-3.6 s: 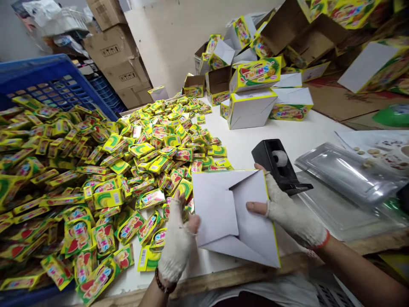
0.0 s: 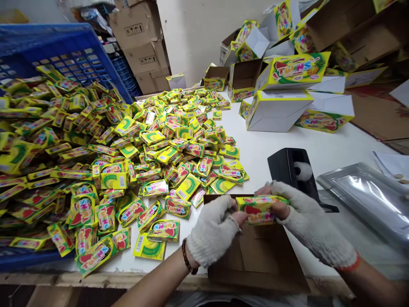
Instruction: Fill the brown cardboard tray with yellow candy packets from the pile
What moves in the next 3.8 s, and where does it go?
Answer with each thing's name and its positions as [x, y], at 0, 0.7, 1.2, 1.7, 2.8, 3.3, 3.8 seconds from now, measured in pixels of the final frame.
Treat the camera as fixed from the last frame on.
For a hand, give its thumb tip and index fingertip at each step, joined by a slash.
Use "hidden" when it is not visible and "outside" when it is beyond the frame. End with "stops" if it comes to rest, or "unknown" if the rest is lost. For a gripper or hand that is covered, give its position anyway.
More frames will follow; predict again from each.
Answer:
bunch of yellow candy packets: [261, 209] [234, 177] [257, 140] [257, 157] [238, 174] [255, 174] [229, 268]
left hand: [245, 213]/[240, 215] [210, 166]/[204, 164] [241, 161]/[236, 158] [244, 141]/[248, 156] [241, 158]/[238, 152] [201, 179]/[201, 170] [209, 243]/[202, 220]
right hand: [269, 201]/[260, 203] [235, 178]/[232, 166] [256, 135]/[253, 136] [262, 164]/[258, 150] [239, 188]/[230, 159] [248, 186]/[243, 165] [227, 268]/[217, 261]

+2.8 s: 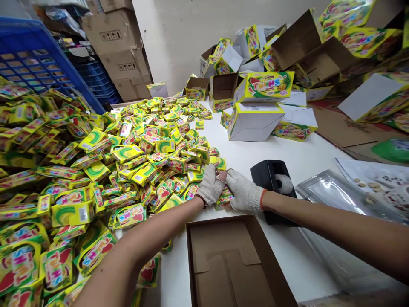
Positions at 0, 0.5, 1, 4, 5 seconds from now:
bunch of yellow candy packets: [223, 189] [241, 192] outside outside [231, 289]
left hand: [224, 173]/[222, 165] [181, 206]/[183, 192] [193, 289]/[186, 251] outside [177, 218]/[169, 200]
right hand: [225, 204]/[214, 173] [234, 212]/[227, 184] outside unknown

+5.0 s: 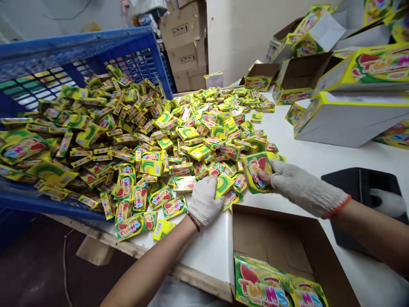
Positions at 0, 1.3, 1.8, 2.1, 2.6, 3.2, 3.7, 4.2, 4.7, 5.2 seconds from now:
bunch of yellow candy packets: hidden [268, 163] [266, 169] [278, 167] [271, 176] [269, 173] [273, 188] [286, 176] [261, 249] [253, 247]
left hand: [224, 195]/[218, 178] [214, 179]/[209, 170] [246, 178]/[247, 179] [250, 189]/[241, 178] [241, 181]/[240, 182] [252, 181]/[257, 184] [271, 185]/[263, 165] unknown

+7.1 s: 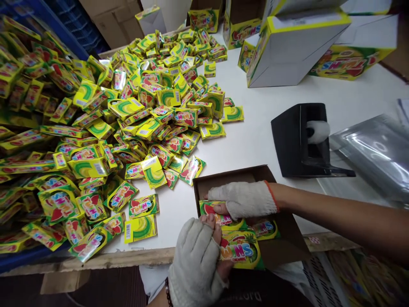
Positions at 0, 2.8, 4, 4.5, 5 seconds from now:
bunch of yellow candy packets: [220, 215] [239, 216] [229, 205] stops
bunch of yellow candy packets: hidden hidden [199, 169] [173, 157] [170, 154]
left hand: [231, 258]/[225, 228] [268, 269]/[238, 205] [166, 181]/[172, 177] [159, 158]/[164, 167] [165, 148]/[169, 155]
right hand: [212, 213]/[216, 213] [247, 203]/[237, 196] [205, 164]/[198, 162] [167, 161]/[174, 157] [165, 158]/[170, 154]

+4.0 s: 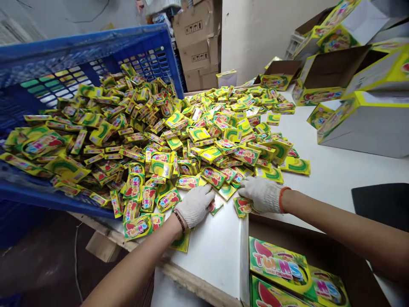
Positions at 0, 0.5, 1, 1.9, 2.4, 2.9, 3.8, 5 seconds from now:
bunch of yellow candy packets: [243, 206] [230, 184] [226, 180] [232, 187] [239, 172] [236, 177] [279, 191] [347, 252]
left hand: [209, 203]/[214, 201] [217, 180]/[215, 189] [216, 173]/[217, 179] [193, 185]/[192, 181] [225, 212]/[214, 187] [212, 172]/[220, 175] [275, 188]/[269, 170] outside/[304, 294]
right hand: [253, 203]/[243, 198] [229, 186]/[230, 184] [223, 182]/[224, 180] [228, 196]/[222, 192] [231, 176]/[221, 170] [234, 177]/[214, 170] [278, 211]/[279, 171] [408, 265]/[300, 215]

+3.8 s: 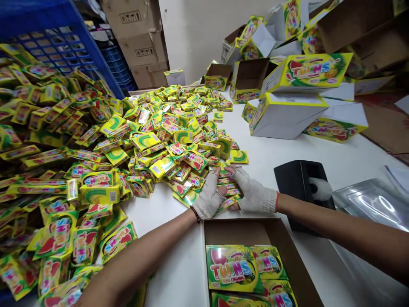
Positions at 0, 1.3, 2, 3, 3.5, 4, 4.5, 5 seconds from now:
bunch of yellow candy packets: [229, 186] [275, 245] [234, 240] [227, 228] stops
yellow candy packet with fruit print: [120, 241] [120, 241] [120, 241] [120, 241] [137, 242] [155, 244] [265, 255] hidden
yellow candy packet with fruit print: hidden hidden hidden hidden hidden hidden [307, 248] [266, 198]
left hand: [224, 186]/[219, 168] outside/[255, 286] outside/[255, 286] [202, 249]/[187, 219] [172, 265]/[176, 242] [155, 241]/[157, 241] [257, 248]/[264, 250] [247, 240]/[245, 218]
right hand: [231, 205]/[226, 167] [312, 255]/[241, 214] [235, 251]/[216, 229] [252, 230]/[244, 220] unknown

